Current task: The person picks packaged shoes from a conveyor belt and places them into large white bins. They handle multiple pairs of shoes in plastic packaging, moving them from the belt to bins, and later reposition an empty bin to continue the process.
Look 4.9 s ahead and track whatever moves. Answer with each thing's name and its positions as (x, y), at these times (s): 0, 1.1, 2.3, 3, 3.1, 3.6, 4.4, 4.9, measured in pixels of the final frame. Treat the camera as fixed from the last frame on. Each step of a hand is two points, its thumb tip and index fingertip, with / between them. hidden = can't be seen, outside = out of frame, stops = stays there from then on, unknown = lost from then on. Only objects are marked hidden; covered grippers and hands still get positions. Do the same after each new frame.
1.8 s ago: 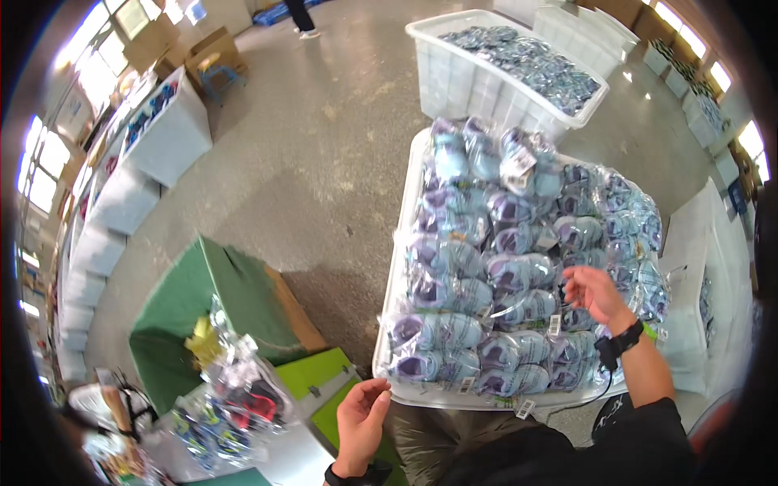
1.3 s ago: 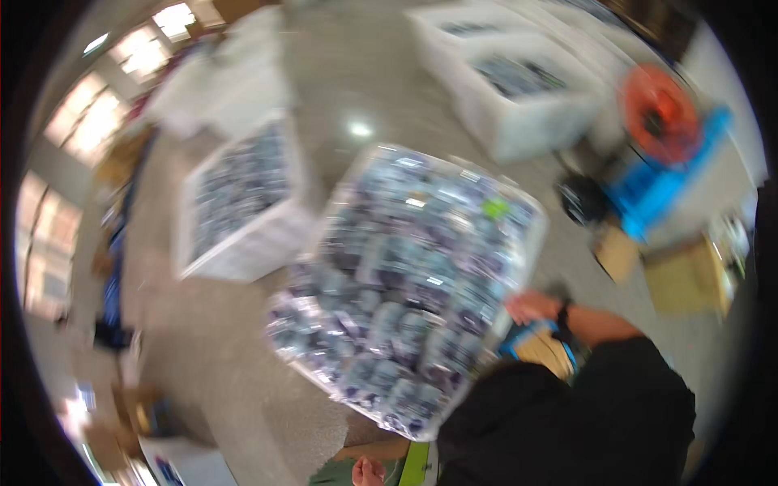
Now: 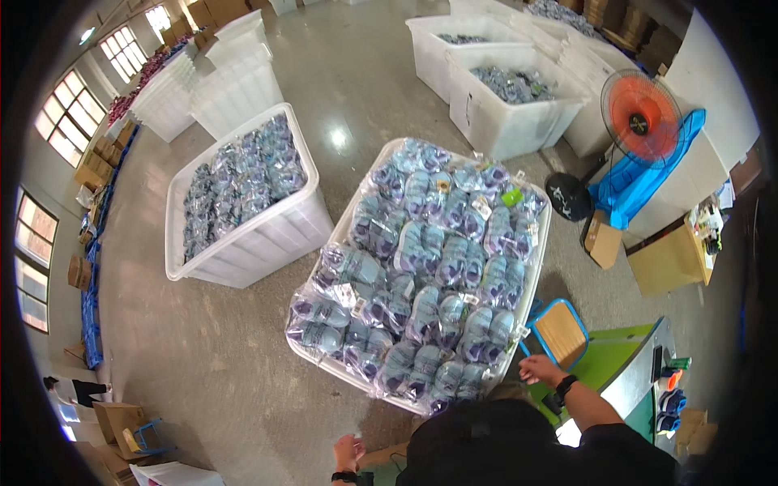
white bin full of bagged light blue shoes: (419, 279) (427, 269) (446, 250) (436, 235) (434, 234) (435, 226) (434, 221) (438, 214)
left hand: (350, 435)/(353, 435) (340, 371)/(348, 376) (380, 322)/(372, 318) (425, 309)/(415, 304) (430, 306)/(419, 301) (447, 277)/(436, 275) (478, 238)/(468, 239) (499, 220)/(488, 223)
right hand: (521, 363)/(520, 368) (494, 387)/(493, 389) (516, 300)/(526, 292) (500, 243)/(507, 231) (500, 242)/(506, 231) (504, 221)/(507, 205) (482, 187)/(479, 172) (477, 170)/(471, 164)

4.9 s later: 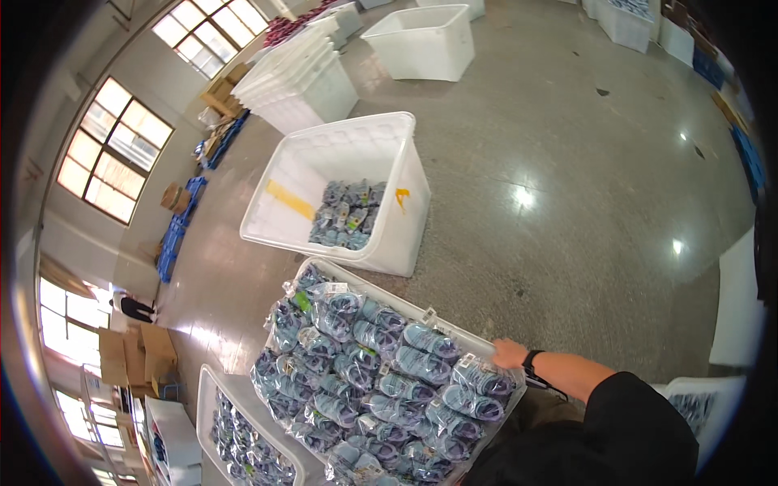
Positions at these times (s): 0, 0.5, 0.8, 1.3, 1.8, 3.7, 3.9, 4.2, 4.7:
white bin full of bagged light blue shoes: (379, 386) (412, 387) (435, 386) (433, 366) (371, 430) stops
empty white plastic bin: (421, 44) (421, 44) (421, 44) (421, 44) (421, 44) (421, 44) (421, 44) (421, 44) (474, 51)
left hand: (467, 443)/(455, 436) (484, 434)/(470, 428) (482, 437)/(467, 435) (475, 478)/(480, 472) (549, 415)/(552, 416) (508, 113)/(510, 119) (505, 81)/(509, 85) (498, 53)/(499, 57) (593, 80)/(594, 82)
right hand: (491, 357)/(492, 345) (511, 341)/(523, 339) (512, 328)/(526, 325) (521, 344)/(521, 349) (626, 232)/(628, 237) (583, 72)/(585, 76) (572, 65)/(574, 69) (541, 64)/(545, 69) (514, 63)/(518, 68)

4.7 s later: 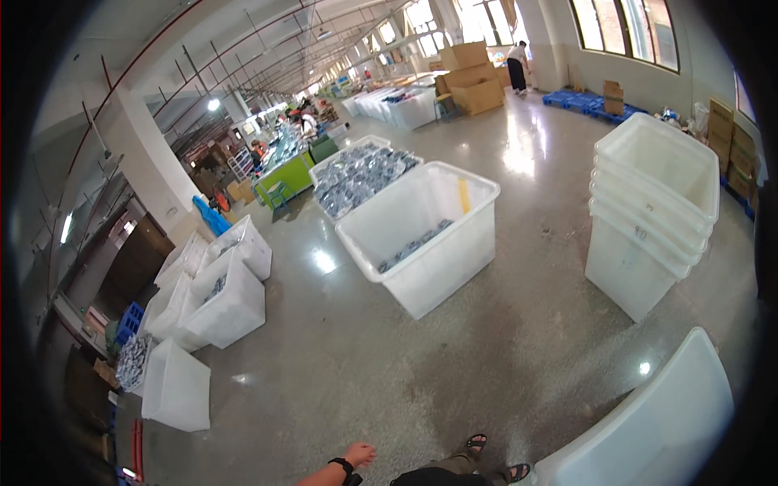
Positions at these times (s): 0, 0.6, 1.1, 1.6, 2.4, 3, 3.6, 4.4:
empty white plastic bin: (650, 431) (628, 448) (572, 477) outside (405, 412) (337, 340) (297, 276) (280, 222)
left hand: (372, 448)/(373, 453) (386, 448)/(387, 451) (444, 484)/(444, 483) outside (291, 462)/(294, 465) (252, 454)/(253, 457) (223, 391)/(224, 393) (220, 305)/(222, 308)

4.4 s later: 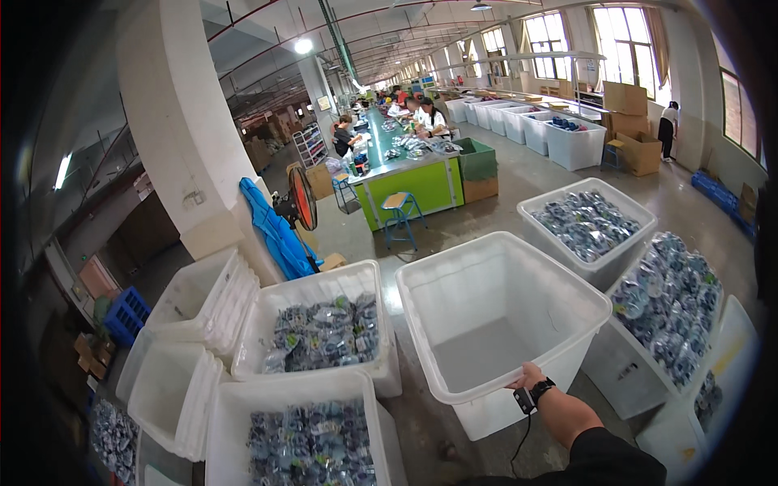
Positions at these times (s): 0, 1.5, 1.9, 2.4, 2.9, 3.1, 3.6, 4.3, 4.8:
empty white plastic bin: (498, 326) (470, 193) (472, 192) (474, 192) (477, 192) (477, 191) (473, 197) (450, 163) (450, 163)
left hand: outside (367, 221)/(366, 223) (381, 202)/(380, 204) (387, 181)/(387, 184) (407, 171)/(405, 173) (411, 168)/(408, 171) (412, 165)/(409, 165) (407, 154)/(407, 153) (414, 154)/(414, 155)
right hand: (521, 363)/(514, 365) (472, 228)/(473, 235) (473, 247)/(474, 252) (468, 253)/(471, 260) (439, 240)/(438, 246) (432, 230)/(430, 236) (437, 241)/(437, 247) (467, 203)/(475, 202) (425, 171)/(431, 168)

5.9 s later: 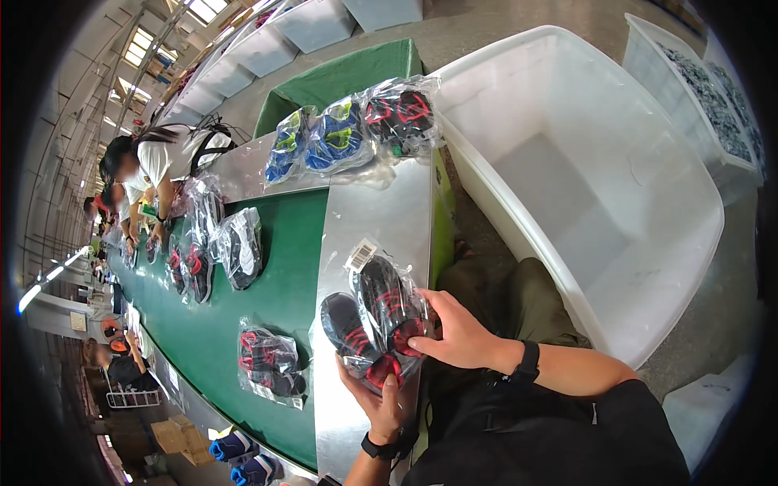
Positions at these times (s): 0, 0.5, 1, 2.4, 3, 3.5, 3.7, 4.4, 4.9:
bagged black and red shoes with green tag: (374, 318) (380, 322) (397, 326) (392, 308) (392, 308) (403, 307) (404, 305) (450, 291) (546, 152)
bagged black and red shoes with white label: (272, 362) (272, 362) (272, 362) (273, 382) (265, 406) (272, 379) (299, 380) (329, 370) (351, 357)
left hand: (392, 378)/(338, 353) (396, 380)/(342, 353) (398, 388)/(349, 354) (253, 376)/(245, 361) (234, 392)/(231, 390) (240, 402)/(254, 383) (264, 410)/(276, 392) (284, 395)/(301, 373) (297, 378)/(310, 358)
right hand: (414, 342)/(420, 290) (431, 341)/(424, 299) (449, 336)/(429, 301) (412, 318)/(423, 276) (412, 317)/(416, 279) (419, 315)/(418, 276) (418, 314)/(419, 277) (478, 265)/(462, 249) (552, 195)/(545, 198)

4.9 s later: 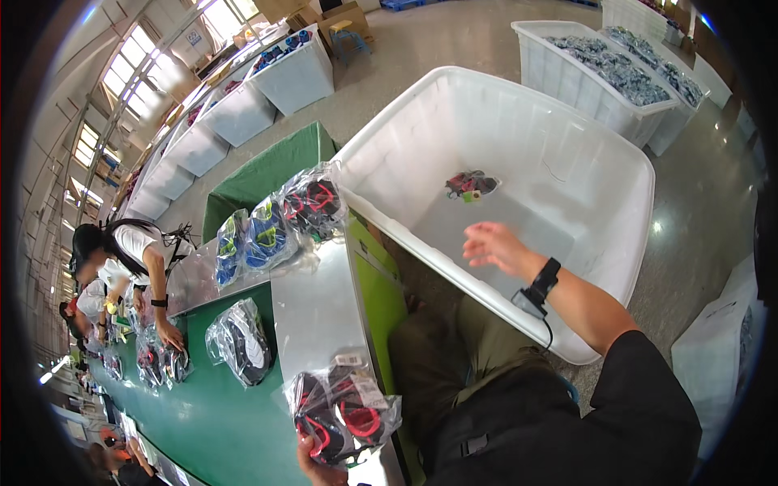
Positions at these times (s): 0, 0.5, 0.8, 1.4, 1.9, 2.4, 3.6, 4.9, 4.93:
bagged black and red shoes with white label: (342, 411) (394, 365) (398, 352) (397, 349) (401, 358) (390, 359) (390, 340) (340, 391) (339, 392)
left hand: (302, 438)/(308, 421) (354, 381)/(354, 358) (367, 389)/(349, 359) (379, 404)/(340, 366) (400, 398)/(366, 355) (420, 402)/(376, 358) (413, 407)/(347, 359) (357, 405)/(331, 385) (354, 407)/(329, 386)
right hand: (468, 230)/(465, 234) (417, 330)/(406, 332) (424, 357)/(416, 311) (431, 379)/(424, 302) (444, 344)/(417, 330) (444, 335)/(417, 340) (415, 315)/(400, 330) (394, 368)/(373, 335) (393, 371)/(371, 337)

